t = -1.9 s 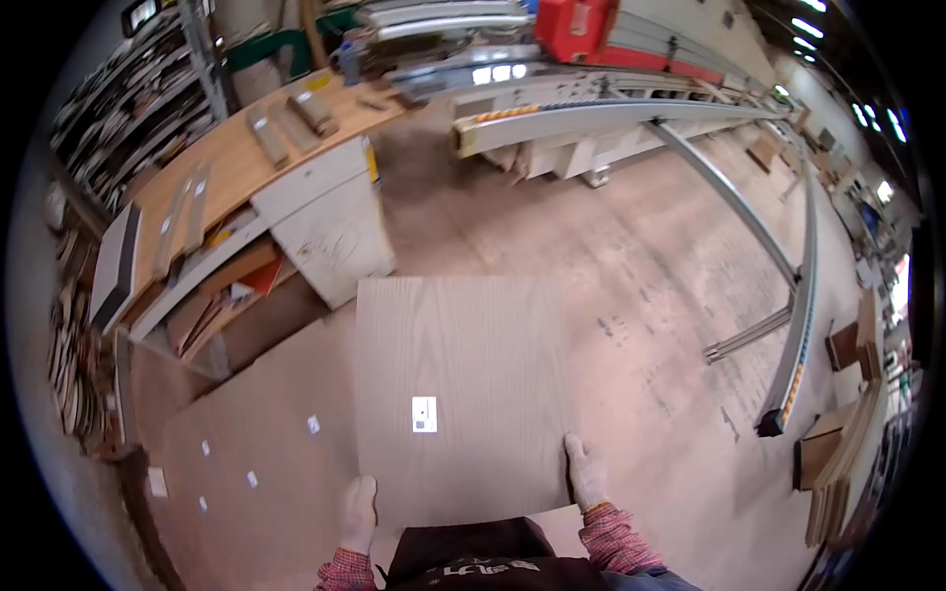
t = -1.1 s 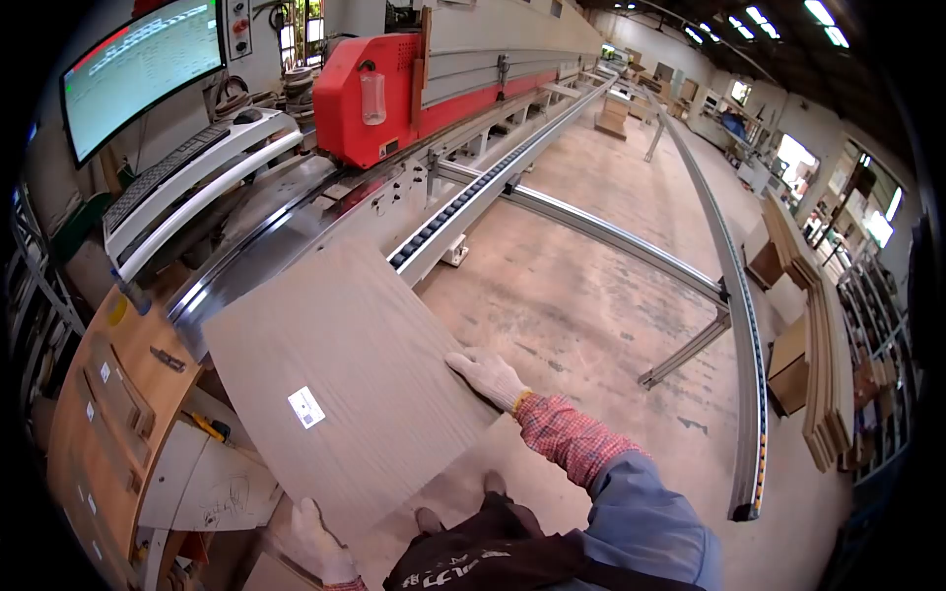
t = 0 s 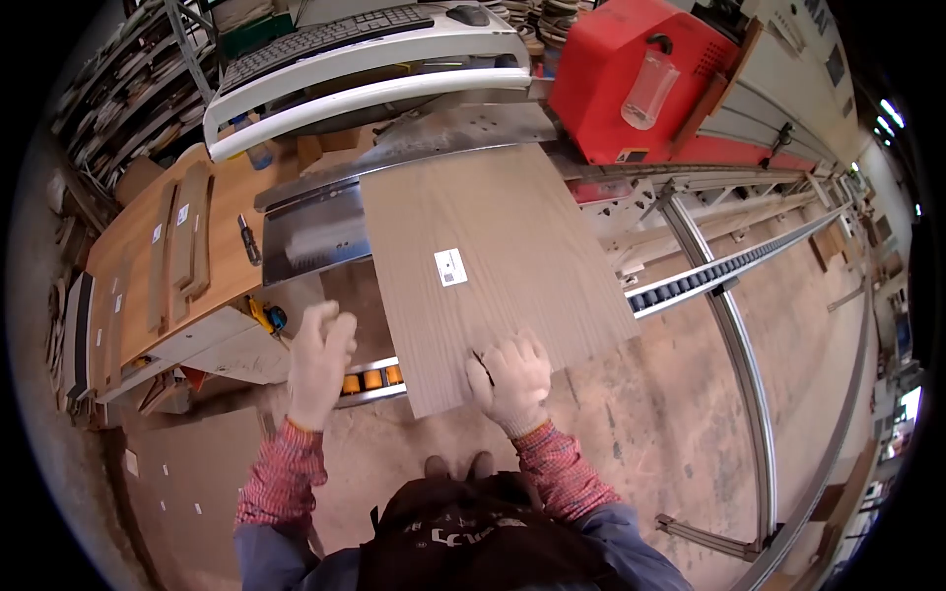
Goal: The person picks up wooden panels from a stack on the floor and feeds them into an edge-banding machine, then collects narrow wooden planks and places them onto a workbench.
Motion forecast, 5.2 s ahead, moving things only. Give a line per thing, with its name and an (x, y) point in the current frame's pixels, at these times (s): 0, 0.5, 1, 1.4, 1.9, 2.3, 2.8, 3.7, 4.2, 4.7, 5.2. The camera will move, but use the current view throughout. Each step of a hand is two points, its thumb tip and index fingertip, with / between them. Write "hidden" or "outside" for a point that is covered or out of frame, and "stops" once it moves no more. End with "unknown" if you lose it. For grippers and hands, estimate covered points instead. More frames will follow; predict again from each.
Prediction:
square wood-grain panel with label: (488, 273) (524, 235) (623, 220) (666, 227) (700, 247) hidden hidden hidden hidden hidden hidden
square wood-grain panel with label: (176, 536) (176, 536) (176, 536) (176, 536) (176, 536) (176, 536) (176, 536) (176, 536) (176, 536) (178, 527) (160, 485)
left hand: (353, 324)/(352, 323) (435, 252)/(436, 257) (549, 223)/(546, 229) (616, 208)/(592, 223) (424, 464)/(388, 445) outside outside outside (165, 571)/(167, 571) (155, 495)/(152, 490) (146, 489)/(151, 490)
right hand: (480, 360)/(487, 353) (522, 339)/(527, 327) (634, 292)/(635, 292) (690, 275)/(687, 273) (593, 375)/(591, 370) (412, 459)/(420, 466) (332, 532)/(337, 532) (261, 590)/outside (201, 560)/(204, 559) (176, 504)/(183, 500) (173, 508)/(181, 508)

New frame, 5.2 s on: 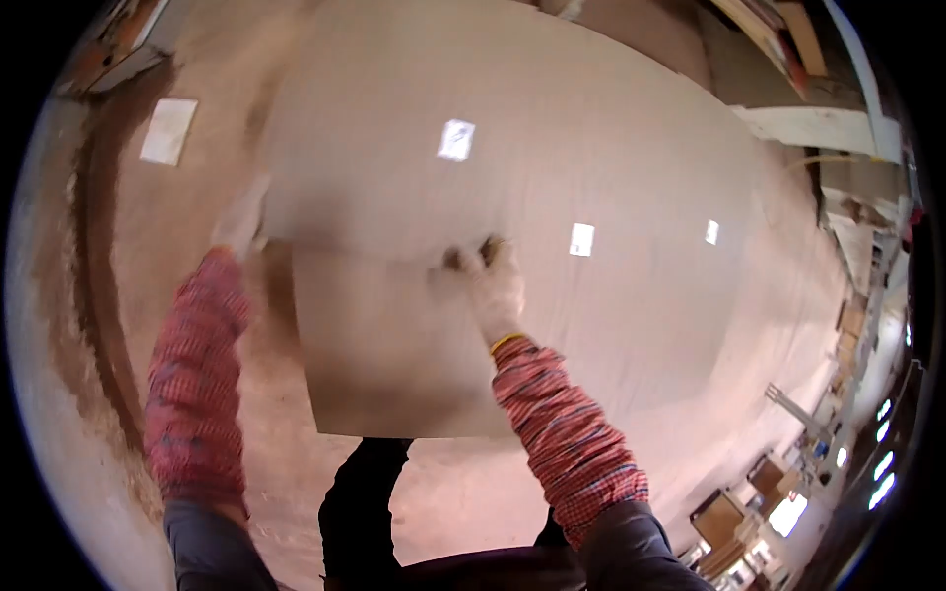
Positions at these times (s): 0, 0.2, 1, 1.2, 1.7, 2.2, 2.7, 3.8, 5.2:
square wood-grain panel with label: (381, 155) (379, 215) (667, 514) (737, 499) (806, 460) (879, 379) (905, 307) hidden (905, 258)
left hand: (263, 178)/(262, 186) (229, 278)/(241, 270) outside (730, 562)/(710, 562) (835, 475)/(824, 478) (881, 393)/(876, 381) (907, 322)/(902, 313) unknown
right hand: (468, 249)/(489, 248) (493, 271)/(496, 279) (717, 525)/(698, 525) (740, 530)/(724, 529) (784, 501)/(769, 500) (862, 424)/(854, 422) (897, 340)/(890, 339) (913, 273)/(914, 273) (905, 277)/(905, 277)

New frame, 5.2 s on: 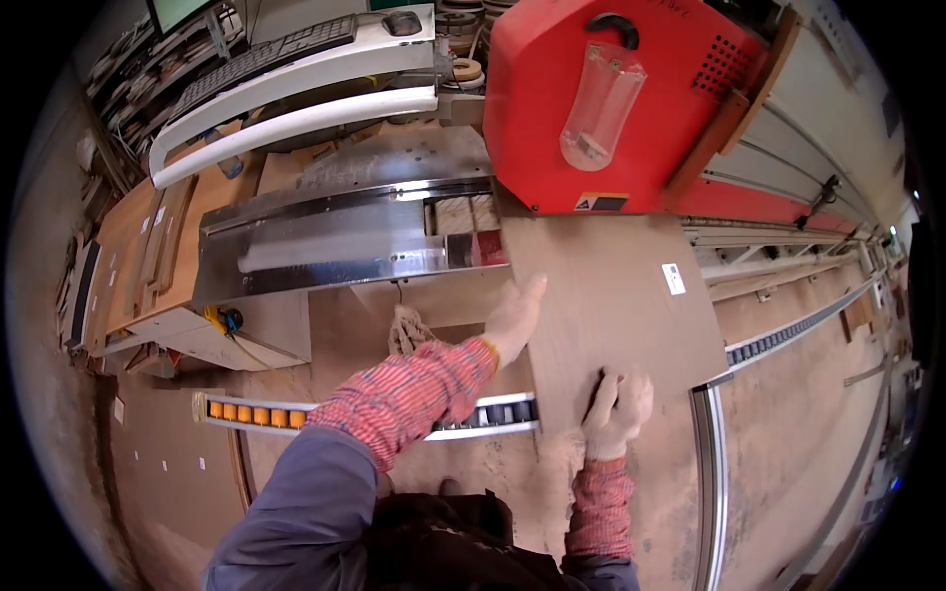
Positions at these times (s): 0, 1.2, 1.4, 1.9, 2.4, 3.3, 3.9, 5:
long wood-grain panel with label: (204, 495) (204, 495) (204, 495) (201, 494) (210, 503) (208, 522) (165, 530) (355, 541)
left hand: (540, 279)/(531, 283) (251, 578)/(253, 578) (244, 581)/(248, 584) (243, 552)/(251, 557) (252, 555)/(258, 555) (211, 542)/(218, 547) (167, 575)/(171, 572) (267, 540)/(279, 543)
right hand: (611, 378)/(609, 379) (378, 527)/(385, 528) (329, 495)/(334, 497) (283, 563)/(284, 562) (269, 537)/(278, 538) (267, 551)/(275, 558) (243, 584)/(252, 589) outside

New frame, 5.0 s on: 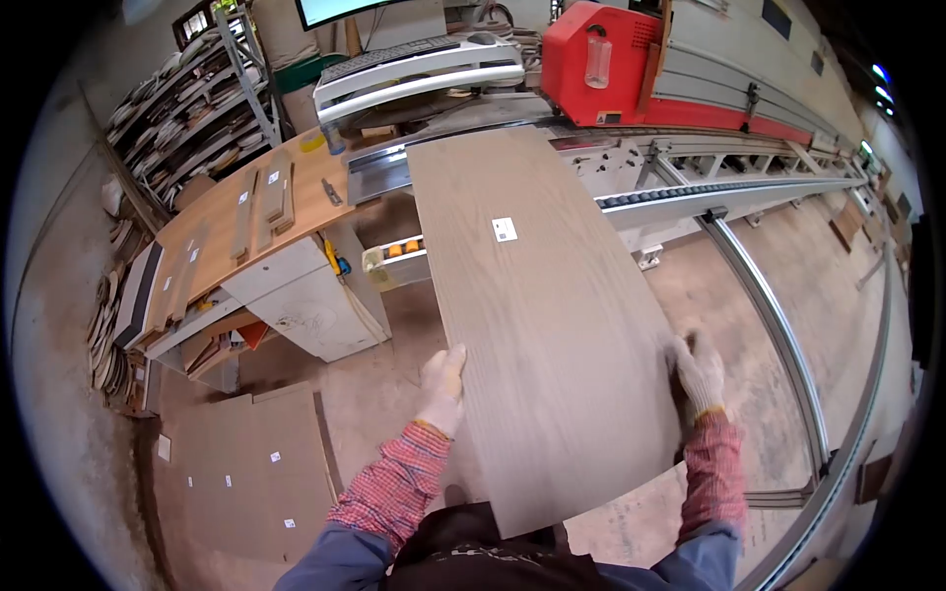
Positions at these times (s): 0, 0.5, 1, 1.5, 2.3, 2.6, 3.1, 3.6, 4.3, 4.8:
long wood-grain panel with label: (544, 310) (558, 290) (559, 279) (604, 257) (695, 222) (719, 213) hidden hidden hidden hidden
long wood-grain panel with label: (226, 482) (226, 482) (226, 482) (226, 482) (226, 482) (226, 482) (226, 482) (226, 482) (226, 492) (252, 505)
left hand: (458, 348)/(468, 354) (461, 312)/(460, 311) (458, 182)/(461, 193) (506, 172)/(506, 183) (605, 153)/(598, 167) (649, 188)/(634, 171) (435, 490)/(420, 492) (320, 572)/(323, 572) (277, 552)/(287, 554) (313, 560)/(319, 559)
right hand: (684, 347)/(696, 345) (626, 460)/(620, 456) (639, 451)/(638, 448) (692, 400)/(685, 405) (773, 346)/(762, 348) (790, 330)/(780, 332) (706, 355)/(703, 356) (544, 538)/(547, 537) (328, 546)/(335, 545) (295, 513)/(309, 516)

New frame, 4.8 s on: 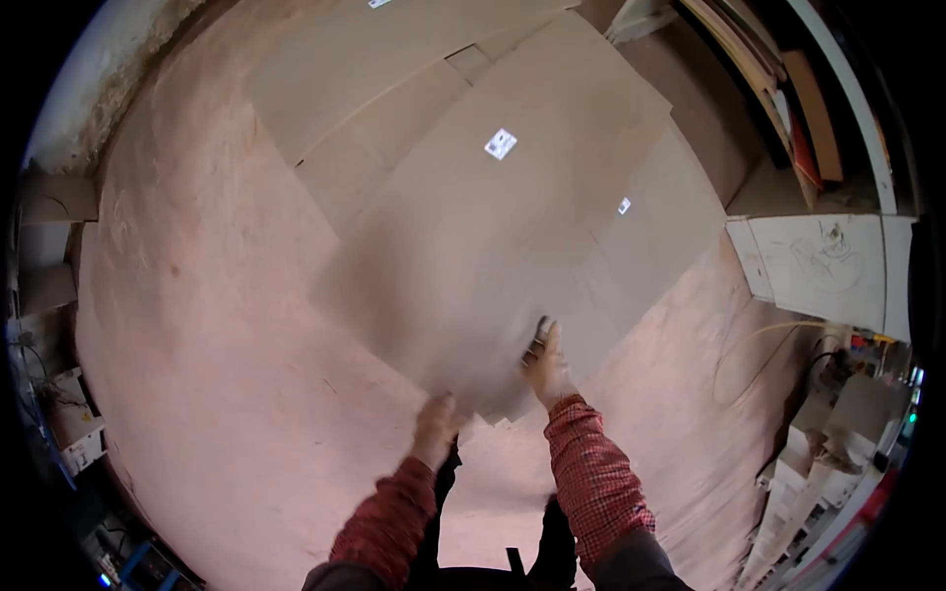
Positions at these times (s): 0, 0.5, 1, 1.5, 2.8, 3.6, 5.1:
long wood-grain panel with label: (488, 199) (631, 408) (725, 522) hidden hidden hidden hidden
left hand: (451, 398)/(453, 397) (459, 364)/(437, 336) (567, 428)/(561, 424) unknown
right hand: (550, 331)/(536, 332) (619, 509)/(634, 475) (656, 560)/(635, 575) outside outside outside (787, 590)/(784, 586)

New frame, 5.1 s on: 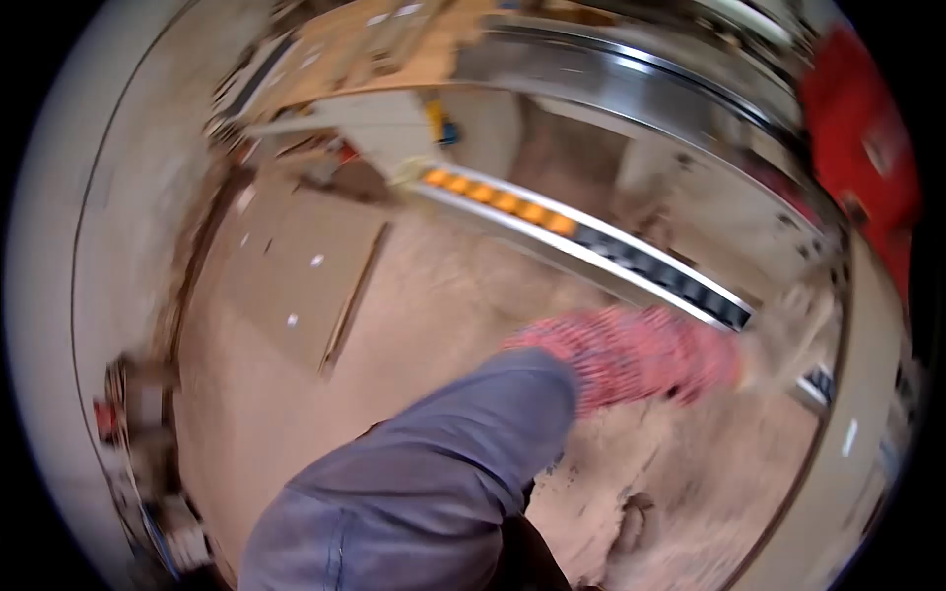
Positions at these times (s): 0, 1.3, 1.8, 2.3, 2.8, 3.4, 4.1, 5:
long wood-grain panel with label: (247, 241) (247, 241) (247, 241) (244, 253) (251, 264) (245, 287) (231, 291) (382, 355)
left hand: (802, 354)/(811, 315) (230, 368)/(231, 373) (239, 317)/(241, 325) (240, 310)/(244, 312) (247, 329)/(250, 331) (230, 288)/(239, 291) (217, 293)/(225, 295) (279, 285)/(302, 290)
right hand: (641, 510)/(643, 501) (319, 352)/(321, 357) (274, 360)/(278, 358) (251, 317)/(255, 320) (262, 300)/(273, 299) (261, 325)/(268, 323) (241, 385)/(245, 393) (330, 515)/(352, 517)

